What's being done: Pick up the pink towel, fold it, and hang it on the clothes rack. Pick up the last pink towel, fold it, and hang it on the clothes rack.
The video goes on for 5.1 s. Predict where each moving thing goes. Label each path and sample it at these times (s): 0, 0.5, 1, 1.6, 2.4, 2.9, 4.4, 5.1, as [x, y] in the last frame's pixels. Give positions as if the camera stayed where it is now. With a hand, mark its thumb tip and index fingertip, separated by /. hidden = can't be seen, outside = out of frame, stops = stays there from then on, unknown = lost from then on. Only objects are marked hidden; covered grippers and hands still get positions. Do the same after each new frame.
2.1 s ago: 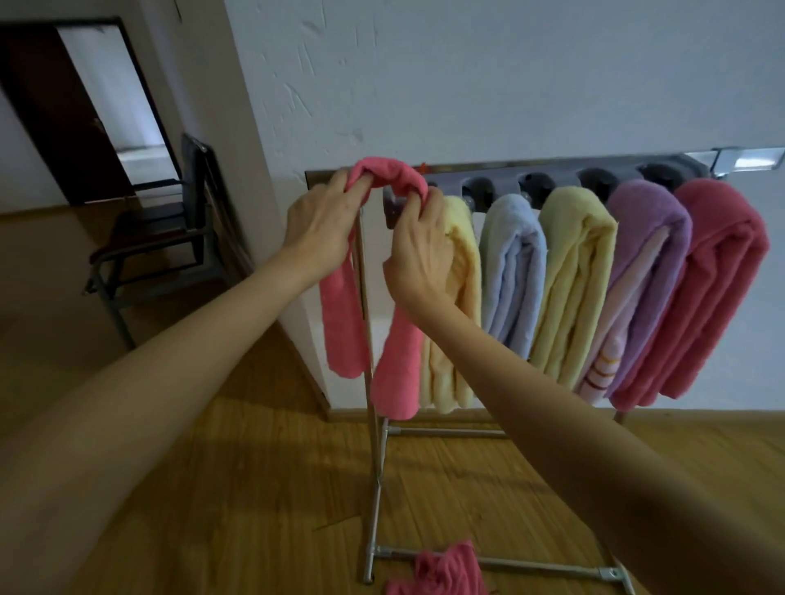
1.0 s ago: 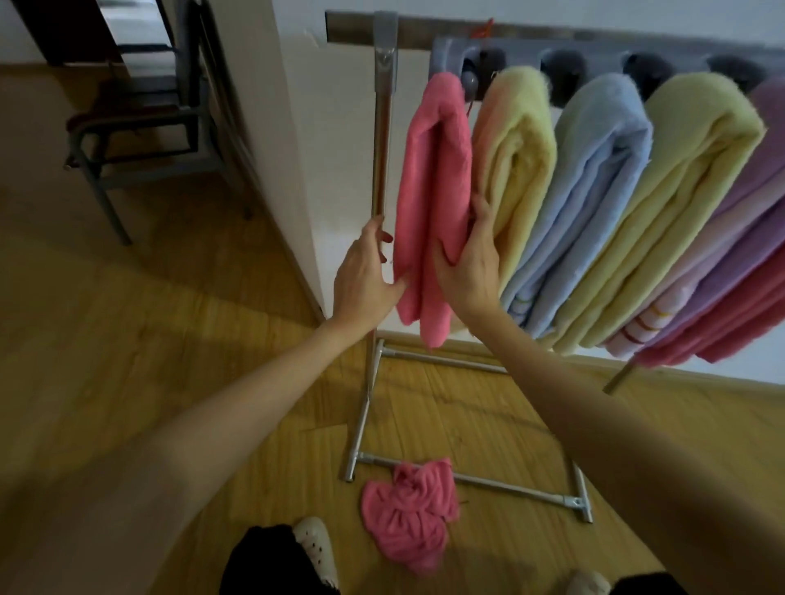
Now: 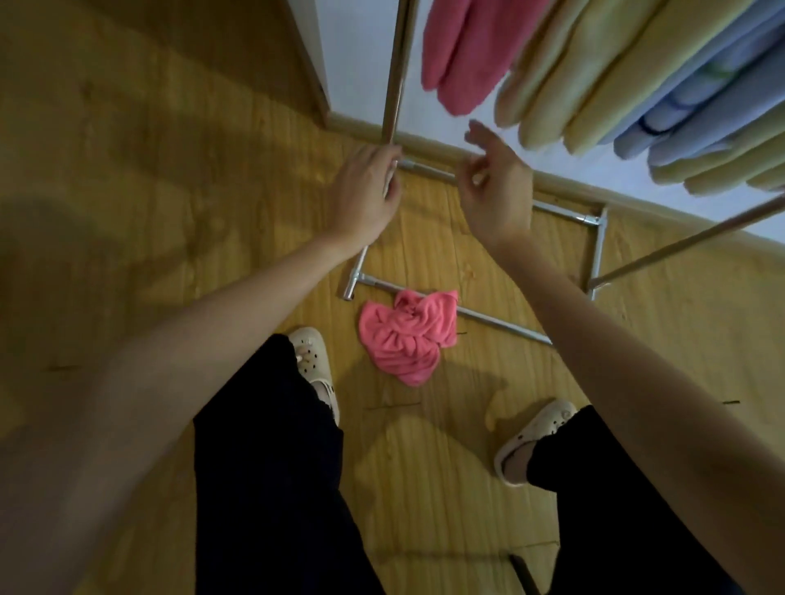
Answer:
pink towel: [407, 335] [412, 331] [409, 332] [416, 334] [540, 494] outside hidden hidden
left hand: [396, 175]/[400, 162] [383, 324]/[384, 315] [416, 318]/[412, 320] [422, 340]/[423, 348] [473, 368]/[487, 389] [537, 412]/[575, 431] [544, 468]/[580, 511] [547, 475]/[586, 508]
right hand: [469, 161]/[471, 127] [452, 329]/[447, 304] [444, 298]/[441, 290] [456, 356]/[456, 357] [580, 441]/[568, 434] outside [776, 571]/outside outside/[541, 594]

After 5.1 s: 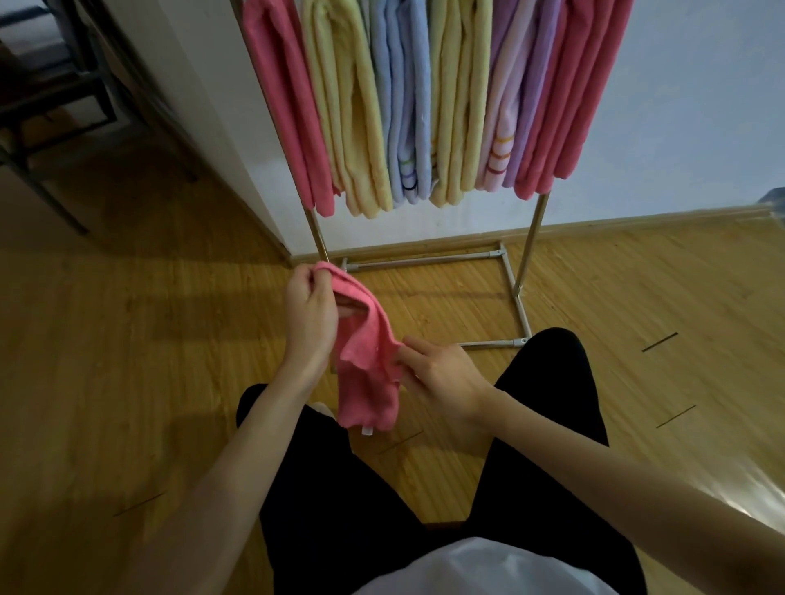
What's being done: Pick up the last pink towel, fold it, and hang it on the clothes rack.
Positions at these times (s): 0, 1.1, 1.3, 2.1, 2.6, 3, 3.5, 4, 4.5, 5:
pink towel: [365, 356] [384, 360] [393, 349] [413, 334] [414, 342] [428, 323] [421, 339] [424, 323] [416, 299] [417, 282]
left hand: [321, 267]/[339, 275] [313, 281]/[309, 281] [314, 257]/[320, 255] [379, 281]/[424, 241] [376, 310]/[409, 306] [411, 293]/[411, 293] [451, 236]/[430, 240] [442, 218]/[423, 216] [427, 209]/[397, 153] [407, 334]/[408, 327]
right hand: [395, 365]/[397, 364] [420, 293]/[422, 306] [441, 270]/[432, 276] [453, 217]/[440, 212] [429, 220]/[410, 215] [439, 219]/[433, 208] [437, 235]/[432, 207] [445, 218]/[436, 195] [433, 198]/[434, 179] [444, 161]/[443, 149]

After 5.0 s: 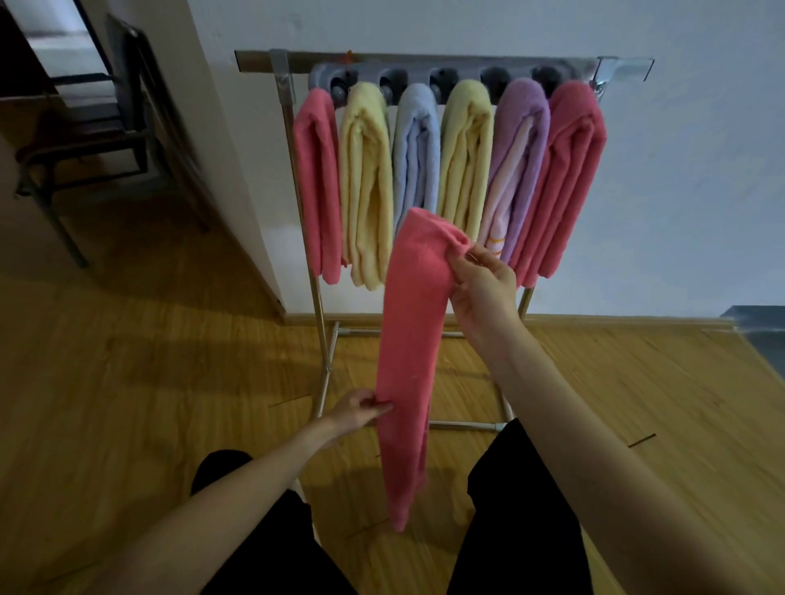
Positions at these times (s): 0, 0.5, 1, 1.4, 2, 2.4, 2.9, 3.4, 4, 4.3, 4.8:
pink towel: [410, 356] [380, 376] [370, 391] [385, 386] [372, 364] [346, 261] [290, 75] [298, 66] [319, 119] [328, 128] [331, 133]
left hand: [394, 406]/[395, 399] [398, 344]/[406, 345] [404, 359]/[410, 366] [390, 361]/[372, 377] [331, 337]/[349, 340] [295, 289]/[327, 271] [229, 94]/[266, 60] [260, 97]/[292, 61] [290, 166]/[293, 104] [296, 206]/[290, 208] [306, 214]/[308, 206]
right hand: [445, 256]/[445, 246] [453, 387]/[460, 376] [407, 394]/[385, 382] [418, 370]/[406, 373] [431, 374]/[401, 369] [382, 267]/[362, 257] [321, 96]/[313, 79] [324, 106]/[317, 74] [349, 156]/[333, 136] [351, 168]/[335, 150] [346, 164]/[332, 146]

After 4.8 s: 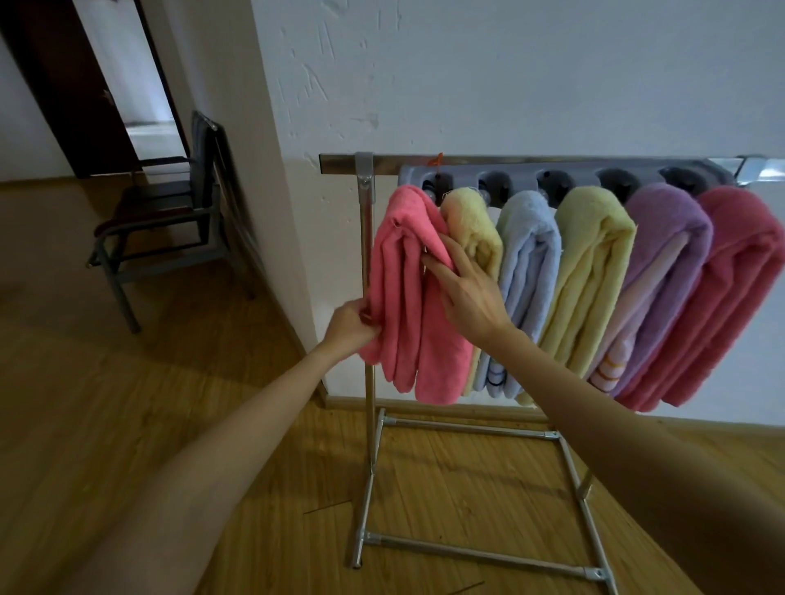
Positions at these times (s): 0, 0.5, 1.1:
pink towel: [420, 239] [429, 256] [430, 263]
left hand: [381, 322]/[383, 312] [429, 316]/[395, 290] [400, 325]/[388, 312]
right hand: [440, 277]/[423, 255] [458, 307]/[466, 274] [454, 317]/[459, 304]

